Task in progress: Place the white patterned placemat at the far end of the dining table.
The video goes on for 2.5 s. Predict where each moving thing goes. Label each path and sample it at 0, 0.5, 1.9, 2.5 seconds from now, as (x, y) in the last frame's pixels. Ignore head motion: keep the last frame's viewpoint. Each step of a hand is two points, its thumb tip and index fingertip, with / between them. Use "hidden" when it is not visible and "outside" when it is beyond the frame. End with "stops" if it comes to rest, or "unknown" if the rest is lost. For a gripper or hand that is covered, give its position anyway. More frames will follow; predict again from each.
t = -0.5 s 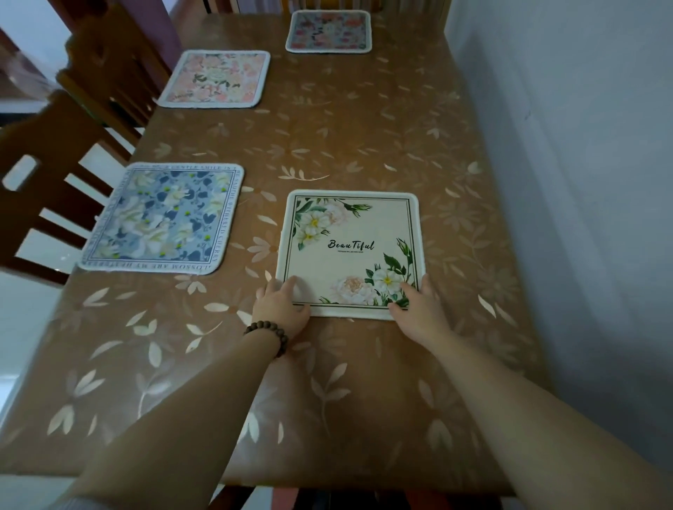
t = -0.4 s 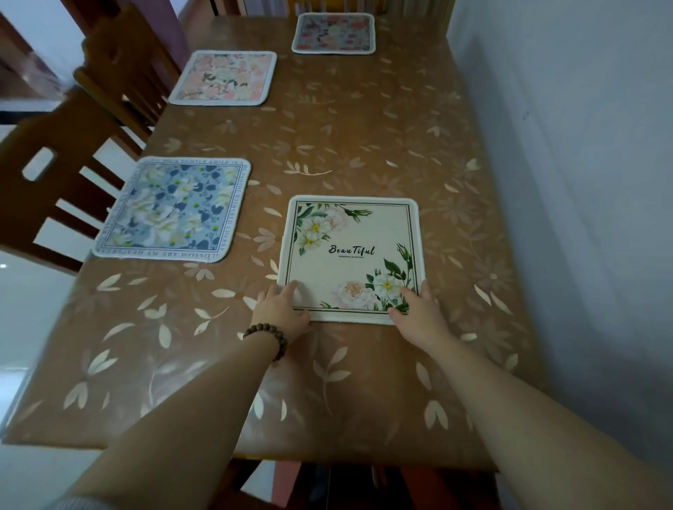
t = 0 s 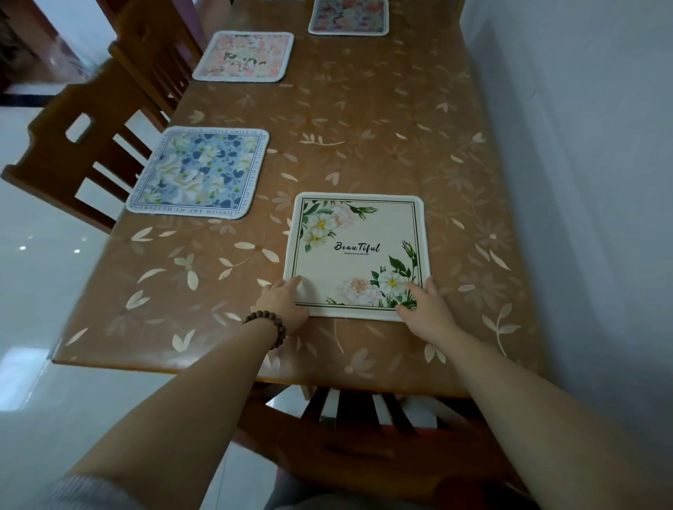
white floral placemat with "Beautiful" lettering: (356, 254) (354, 282) (335, 299) (337, 302)
left hand: (304, 307)/(299, 275) (292, 340)/(294, 303) (285, 369)/(282, 308) (291, 358)/(278, 317)
right hand: (395, 302)/(405, 279) (393, 337)/(406, 309) (365, 372)/(393, 317) (369, 372)/(399, 318)

